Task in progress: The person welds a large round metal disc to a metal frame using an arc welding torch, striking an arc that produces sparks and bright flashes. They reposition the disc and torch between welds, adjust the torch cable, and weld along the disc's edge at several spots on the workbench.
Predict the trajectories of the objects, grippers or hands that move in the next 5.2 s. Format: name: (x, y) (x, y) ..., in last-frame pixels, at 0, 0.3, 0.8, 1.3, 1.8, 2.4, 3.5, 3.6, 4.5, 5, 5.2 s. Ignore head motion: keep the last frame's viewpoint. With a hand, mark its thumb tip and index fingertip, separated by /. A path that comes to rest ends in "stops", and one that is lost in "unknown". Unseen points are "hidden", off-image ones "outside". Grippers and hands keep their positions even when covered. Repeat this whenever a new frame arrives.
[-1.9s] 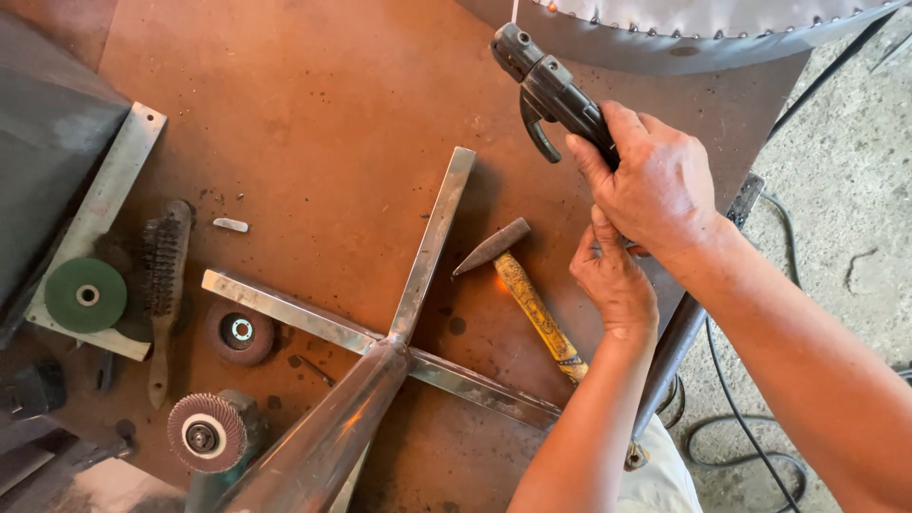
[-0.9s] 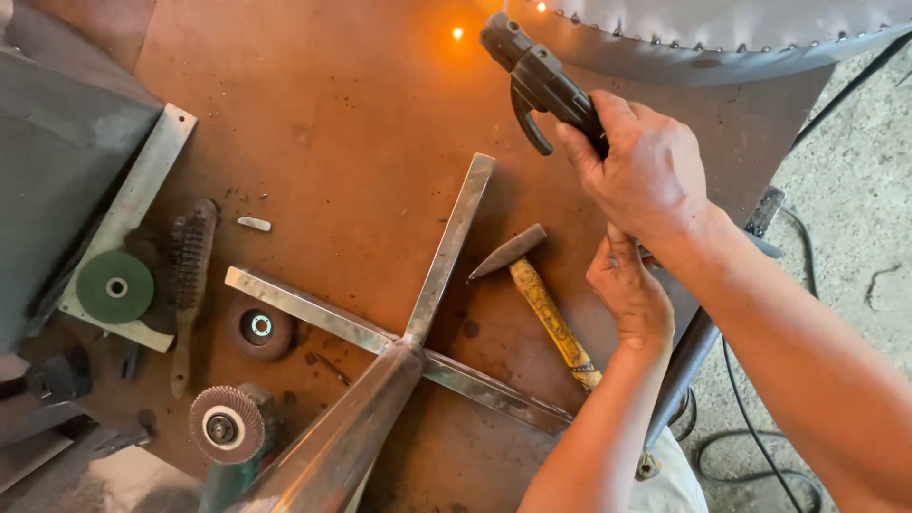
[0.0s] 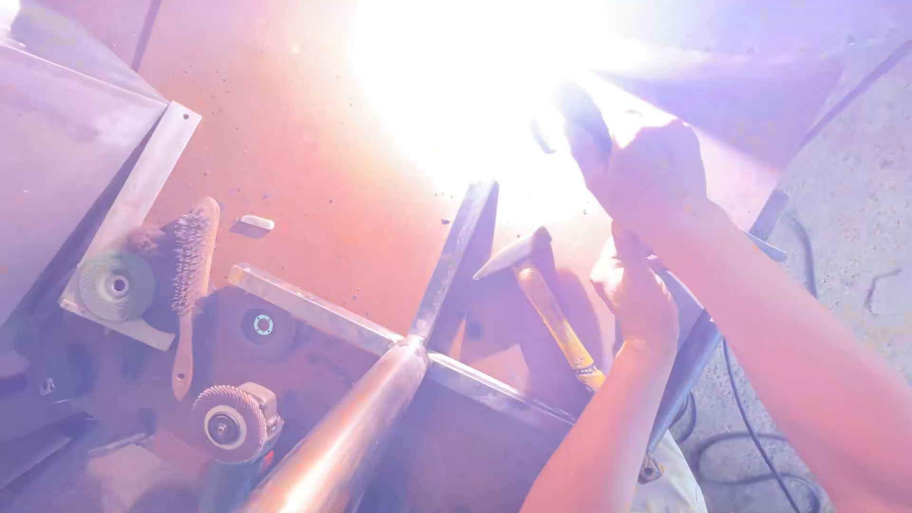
black welding electrode holder: (581, 121) (541, 78) (523, 67) (520, 63) (511, 58) (490, 39) (481, 20) stops
black welding torch cable: (767, 249) (756, 239) (736, 226) (732, 224) (730, 223) (716, 218) (714, 203) (712, 202) (711, 200) (717, 207) (718, 205)
left hand: (620, 223)/(649, 224) (620, 226)/(655, 246) (624, 226)/(652, 231) (622, 226)/(653, 236) (624, 228)/(651, 235) (627, 235)/(655, 244) (631, 229)/(659, 242) (628, 232)/(655, 243) (636, 240)/(658, 249) (644, 243)/(660, 247) (646, 242)/(661, 251)
right hand: (575, 126)/(587, 110) (557, 124)/(574, 93) (531, 106)/(562, 101) (530, 104)/(565, 103) (524, 104)/(550, 82) (495, 82)/(529, 73) (484, 59)/(522, 59) (481, 55)/(519, 57) (481, 56)/(521, 60) (509, 82)/(509, 30) (481, 55)/(520, 57)

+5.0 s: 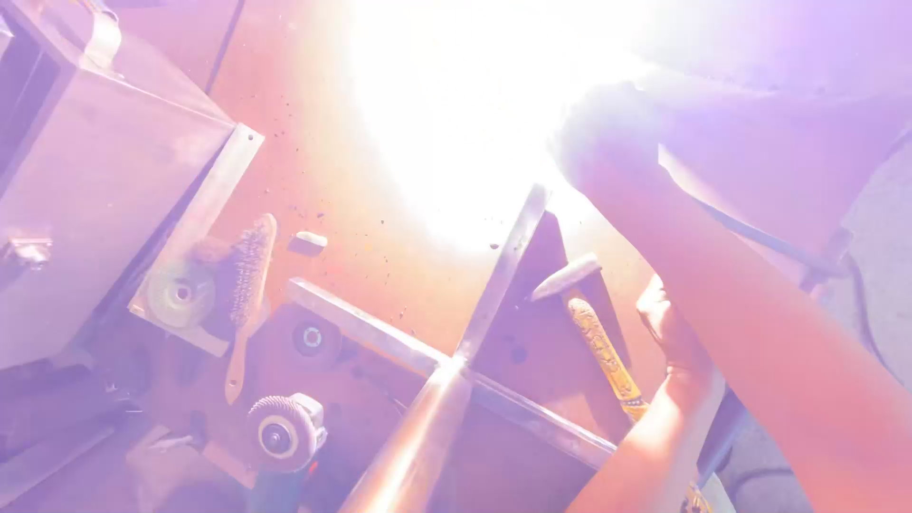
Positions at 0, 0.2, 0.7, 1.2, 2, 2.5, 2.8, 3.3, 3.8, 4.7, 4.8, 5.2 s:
black welding electrode holder: (530, 48) (531, 48) (514, 37) (516, 36) (509, 42) (501, 31) (502, 26) (499, 30) (500, 35) (661, 167) (736, 197) (796, 411)
black welding torch cable: (770, 239) (773, 239) (763, 233) (759, 233) (759, 235) (757, 236) (757, 234) (751, 234) (761, 240) (866, 336) outside outside
left hand: (689, 272)/(706, 277) (692, 272)/(707, 281) (694, 271)/(705, 289) (692, 270)/(707, 290) (710, 284)/(713, 295) (687, 277)/(704, 299) (687, 276)/(701, 298) (685, 276)/(698, 299) (680, 295)/(688, 295) (677, 297)/(678, 299) (698, 325)/(688, 323) (729, 410)/(723, 383)
right hand: (555, 108)/(557, 58) (531, 84)/(569, 86) (515, 70)/(552, 71) (514, 70)/(553, 72) (511, 80)/(548, 71) (504, 71)/(534, 62) (502, 64)/(535, 56) (498, 65)/(532, 59) (500, 64)/(531, 50) (671, 232)/(714, 186) (738, 271)/(789, 224) (797, 453)/(849, 433)

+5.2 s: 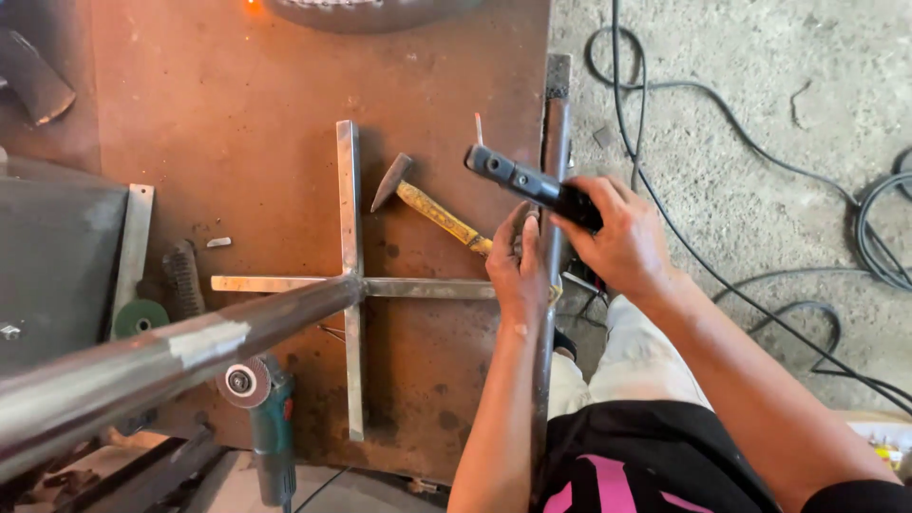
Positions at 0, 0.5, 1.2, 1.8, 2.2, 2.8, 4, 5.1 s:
black welding electrode holder: (539, 187) (648, 238) (641, 159) (745, 63) outside outside outside hidden
black welding torch cable: (638, 150) (685, 191) (727, 124) outside (766, 42) outside outside outside
left hand: (529, 218)/(526, 204) (595, 287)/(594, 276) (598, 232)/(585, 224) (547, 147)/(524, 152) (552, 143)/(521, 135) (547, 148)/(517, 136) outside outside
right hand: (557, 216)/(573, 183) (653, 282)/(661, 245) (643, 215)/(644, 212) (741, 105)/(726, 103) outside outside outside unknown

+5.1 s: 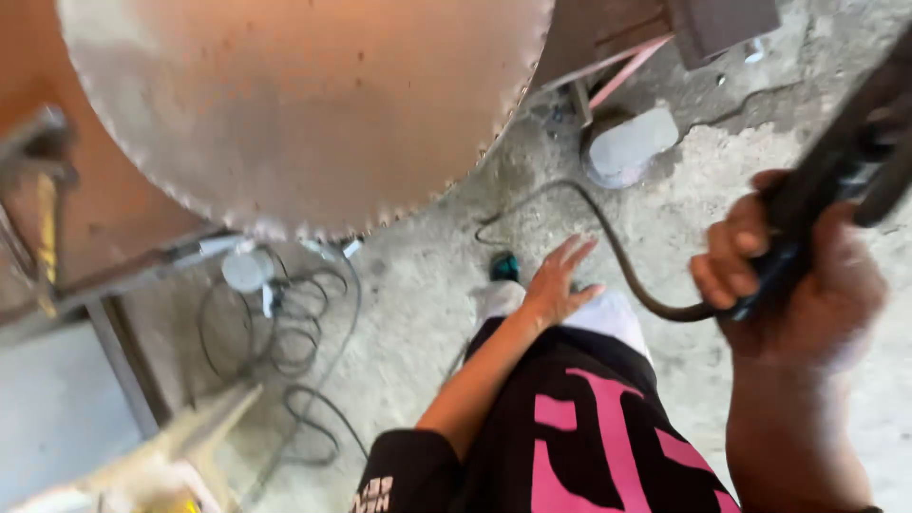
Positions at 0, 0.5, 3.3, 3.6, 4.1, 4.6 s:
black welding electrode holder: (826, 178) outside hidden outside outside outside
black welding torch cable: (616, 249) (766, 197) hidden (865, 53) outside outside
left hand: (603, 297)/(596, 248) (631, 197)/(585, 206) (710, 110)/(698, 110) (808, 157)/(796, 147) (742, 148)/(729, 156) (669, 89)/(664, 107)
right hand: (845, 231)/(754, 214) outside unknown

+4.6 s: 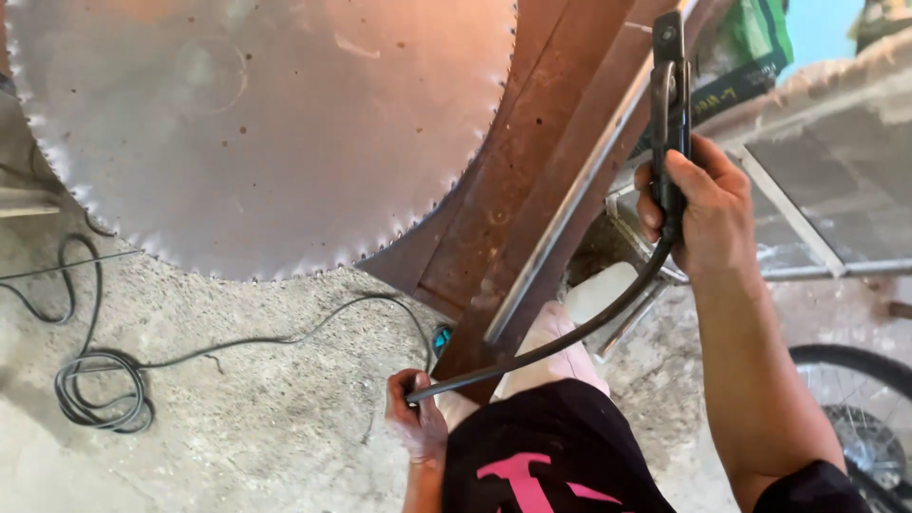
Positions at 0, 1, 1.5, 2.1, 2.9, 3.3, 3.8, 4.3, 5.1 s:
black welding electrode holder: (670, 117) outside outside outside outside outside outside outside outside
black welding torch cable: (556, 346) (538, 188) (540, 187) (540, 192) (537, 193) (532, 204) (558, 213) (552, 219) (548, 218)
left hand: (422, 374)/(419, 378) (437, 368)/(422, 359) (428, 377)/(414, 368) (423, 383)/(410, 377) (422, 385)/(409, 380) (419, 391)/(405, 387) (416, 381)/(411, 388) (410, 392)/(405, 400) (411, 389)/(409, 396)
right hand: (675, 157)/(658, 142) outside outside outside outside outside outside outside outside

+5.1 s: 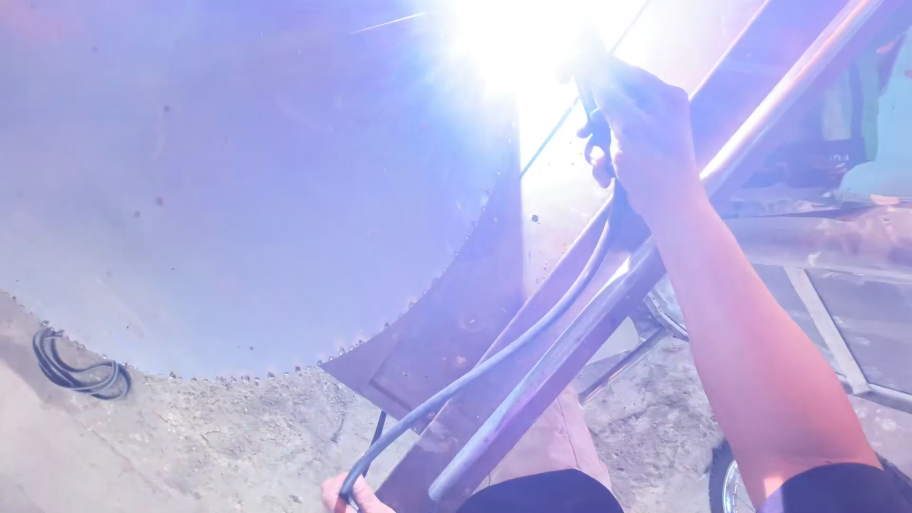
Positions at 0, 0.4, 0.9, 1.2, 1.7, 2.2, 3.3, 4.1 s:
black welding electrode holder: (589, 78) (619, 102) (578, 301) (525, 319) (520, 276) (518, 270) (515, 273) (448, 393)
black welding torch cable: (520, 342) (520, 371) outside outside (382, 460) (385, 457) (383, 458) outside
left hand: (353, 472)/(351, 475) (347, 471)/(347, 475) (321, 484)/(339, 482) outside outside (253, 512)/outside outside outside
right hand: (600, 86)/(590, 95) (634, 98)/(616, 101) (597, 336)/(576, 328) (528, 347)/(519, 338) (518, 301)/(514, 280) (514, 297)/(513, 275) (513, 295)/(510, 284) (440, 414)/(435, 411)

